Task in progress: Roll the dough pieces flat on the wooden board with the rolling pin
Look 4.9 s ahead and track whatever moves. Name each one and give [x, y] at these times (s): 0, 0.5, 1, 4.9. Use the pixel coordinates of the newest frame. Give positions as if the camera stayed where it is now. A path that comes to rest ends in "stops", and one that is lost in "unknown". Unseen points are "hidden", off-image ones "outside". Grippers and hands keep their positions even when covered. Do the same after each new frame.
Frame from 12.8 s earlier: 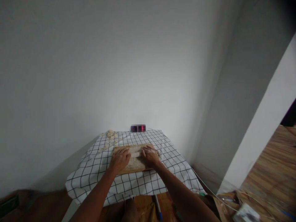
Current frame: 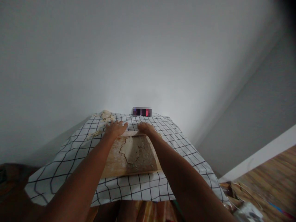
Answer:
pale rolling pin: hidden [133, 137] [132, 145] [135, 144]

